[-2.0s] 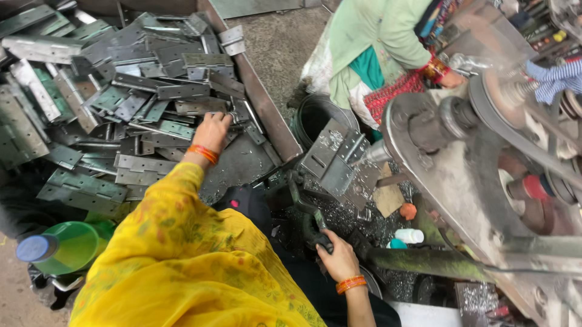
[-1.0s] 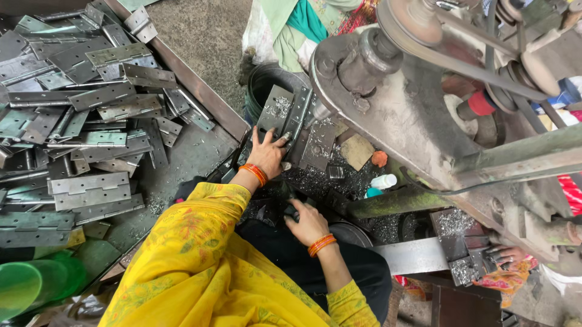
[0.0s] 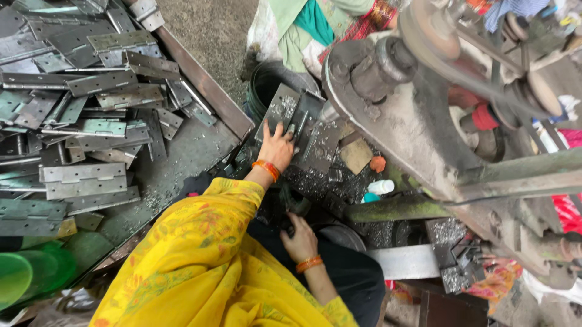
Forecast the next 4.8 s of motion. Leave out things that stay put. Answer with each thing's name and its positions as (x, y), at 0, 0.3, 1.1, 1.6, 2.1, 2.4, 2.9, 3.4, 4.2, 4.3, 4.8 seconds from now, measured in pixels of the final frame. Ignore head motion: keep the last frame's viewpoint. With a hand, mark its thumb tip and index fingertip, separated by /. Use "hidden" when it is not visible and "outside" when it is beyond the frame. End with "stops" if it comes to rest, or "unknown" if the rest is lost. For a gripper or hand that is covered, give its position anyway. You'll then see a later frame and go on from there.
drill press feed lever with black grip: (289, 223) (291, 210) (284, 226) (290, 212) (288, 215) (288, 223) (288, 215) (285, 212) (298, 225) (298, 225) (291, 200)
steel butt hinge: (303, 123) (302, 124) (304, 124) (304, 123) (304, 118) (307, 114) (299, 114) (289, 149) (318, 154) (299, 154) (295, 138)
left hand: (292, 149)/(287, 145) (289, 150)/(289, 144) (293, 145)/(292, 141) (292, 148)/(291, 142) (296, 145)/(293, 135) (299, 136)/(296, 128) (296, 144)/(293, 131) (275, 174)/(275, 163) (294, 143)/(288, 129) (276, 138)/(275, 117) (285, 169)/(283, 153)
right hand: (282, 231)/(287, 212) (288, 224)/(291, 206) (281, 237)/(287, 214) (286, 225)/(290, 208) (284, 227)/(290, 207) (281, 235)/(286, 213) (282, 229)/(287, 208) (281, 222)/(286, 205) (323, 173)/(330, 168) (312, 176)/(317, 165) (289, 212)/(297, 191)

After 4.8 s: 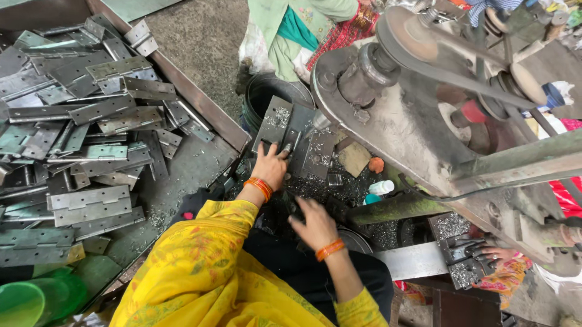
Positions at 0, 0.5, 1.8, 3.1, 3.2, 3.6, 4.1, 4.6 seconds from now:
drill press feed lever with black grip: (295, 209) (289, 232) (295, 228) (302, 218) (303, 218) (301, 220) (292, 219) (289, 220)
steel butt hinge: (295, 147) (297, 143) (305, 126) hidden hidden hidden hidden hidden
brownish steel butt hinge: (149, 89) (149, 89) (149, 89) (149, 89) (152, 88) (160, 95) (240, 163) (301, 145)
left hand: (286, 178)/(284, 162) (284, 168)/(284, 161) (298, 153)/(293, 149) (180, 119)/(179, 115) (166, 111)/(164, 106) (172, 108)/(173, 105) (213, 149)/(205, 133) (283, 190)/(274, 176)
right hand: (293, 220)/(300, 199) (286, 245)/(291, 221) (290, 239)/(294, 219) (300, 229)/(302, 211) (299, 229)/(302, 212) (299, 231)/(302, 214) (289, 233)/(293, 216) (285, 232)/(289, 213)

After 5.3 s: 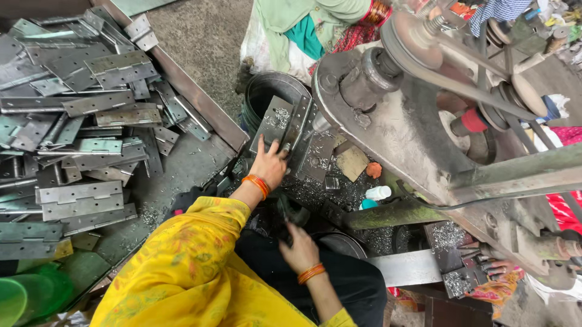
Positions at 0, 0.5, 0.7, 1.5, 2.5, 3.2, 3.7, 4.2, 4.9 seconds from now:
drill press feed lever with black grip: (286, 231) (282, 236) (292, 219) (289, 227) (283, 222) (298, 235) (298, 235) (279, 236) (281, 239)
brownish steel butt hinge: (296, 127) (299, 129) (299, 125) (302, 123) (282, 166) (310, 175) (288, 151) (295, 145) (300, 134)
left hand: (285, 170)/(279, 164) (288, 159)/(285, 154) (293, 153)/(290, 150) (297, 146)/(293, 138) (274, 191)/(275, 180) (293, 159)/(290, 149) (281, 175)/(279, 157) (284, 171)/(285, 156) (291, 159)/(285, 151)
right hand: (281, 241)/(288, 220) (278, 247)/(282, 224) (288, 232)/(292, 214) (285, 239)/(290, 216) (280, 237)/(283, 218) (321, 185)/(323, 181) (286, 190)/(293, 170) (273, 247)/(281, 223) (274, 251)/(281, 230)

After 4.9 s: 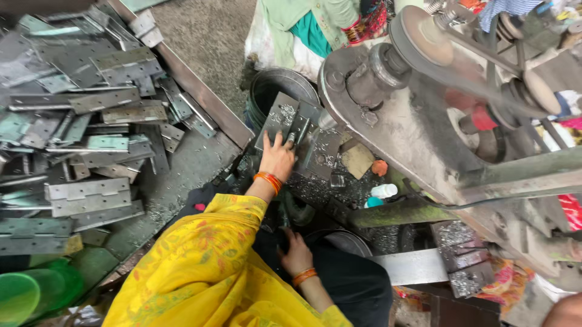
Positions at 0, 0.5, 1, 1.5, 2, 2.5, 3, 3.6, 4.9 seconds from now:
drill press feed lever with black grip: (284, 238) (280, 241) (289, 229) (298, 213) (299, 213) (298, 214) stops
brownish steel butt hinge: (303, 133) (300, 126) (301, 116) hidden hidden hidden hidden hidden hidden
left hand: (293, 158)/(287, 150) (294, 153)/(291, 148) (300, 145)/(294, 137) (288, 145)/(278, 138) (120, 155)/(126, 147) (132, 152)/(145, 142) (178, 166)/(182, 161) (180, 172)/(182, 166) (171, 175)/(174, 166)
right hand: (278, 249)/(284, 229) (275, 250)/(281, 230) (284, 240)/(292, 217) (296, 224)/(298, 207) (294, 221)/(297, 206) (293, 222)/(295, 207) stops

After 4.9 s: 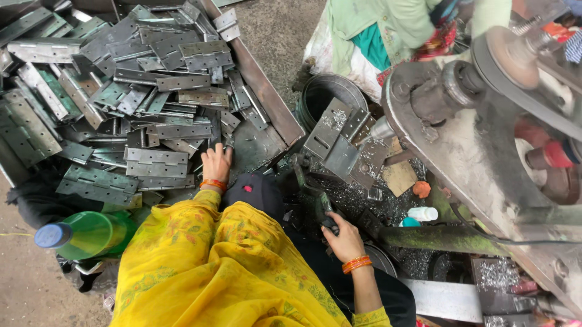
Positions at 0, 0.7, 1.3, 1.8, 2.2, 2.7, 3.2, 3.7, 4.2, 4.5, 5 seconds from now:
drill press feed lever with black grip: (328, 218) (321, 219) (321, 224) (316, 228) (323, 223) (316, 233) (311, 238) (310, 239) (322, 220) (320, 218) (331, 235)
greenish steel butt hinge: hidden (241, 118) (346, 141) (356, 132) (355, 131) (354, 134) (356, 135) (357, 126) (347, 142) (336, 162) (343, 165)
left hand: (223, 157)/(227, 150) (243, 128)/(235, 108) (321, 192)/(339, 176) (322, 172)/(344, 160) (327, 160)/(326, 155) (331, 155)/(332, 150) (337, 158)/(336, 151) (343, 152)/(343, 140) (333, 167)/(328, 159) (317, 184)/(317, 176) (332, 166)/(328, 159)
right hand: (323, 227)/(328, 212) (317, 227)/(321, 213) (316, 230)/(323, 214) (310, 239)/(320, 219) (319, 231)/(327, 213) (310, 241)/(319, 221) (304, 244)/(312, 225) (306, 243)/(316, 225) (318, 230)/(325, 214) (316, 228)/(322, 212) (343, 207)/(357, 191)

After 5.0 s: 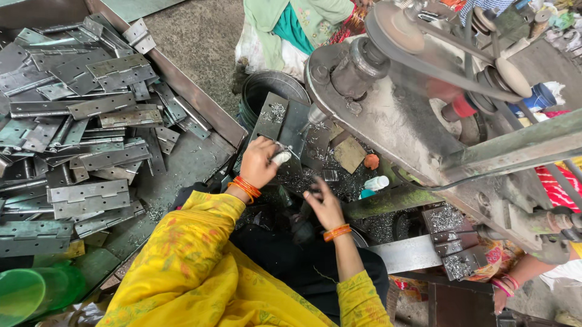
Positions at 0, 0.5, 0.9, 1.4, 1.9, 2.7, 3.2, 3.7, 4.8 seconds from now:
drill press feed lever with black grip: (300, 225) (300, 225) (300, 225) (284, 224) (279, 230) (289, 221) (285, 234) (298, 211) (290, 208)
greenish steel butt hinge: (293, 154) (294, 152) (290, 152) (294, 137) (294, 128) (298, 123) (304, 119) hidden hidden
left hand: (285, 159)/(280, 152) (277, 142)/(274, 127) (284, 170)/(282, 155) (281, 163)/(283, 154) (288, 153)/(285, 147) (295, 151)/(291, 141) (300, 144)/(295, 136) (203, 141)/(205, 141) (289, 170)/(299, 163)
right hand: (305, 195)/(315, 177) (301, 177)/(304, 167) (292, 193)/(295, 179) (280, 234)/(285, 212) (275, 240)/(281, 220) (286, 226)/(290, 207) (278, 240)/(282, 223) (293, 217)/(295, 203) (287, 219)/(289, 202)

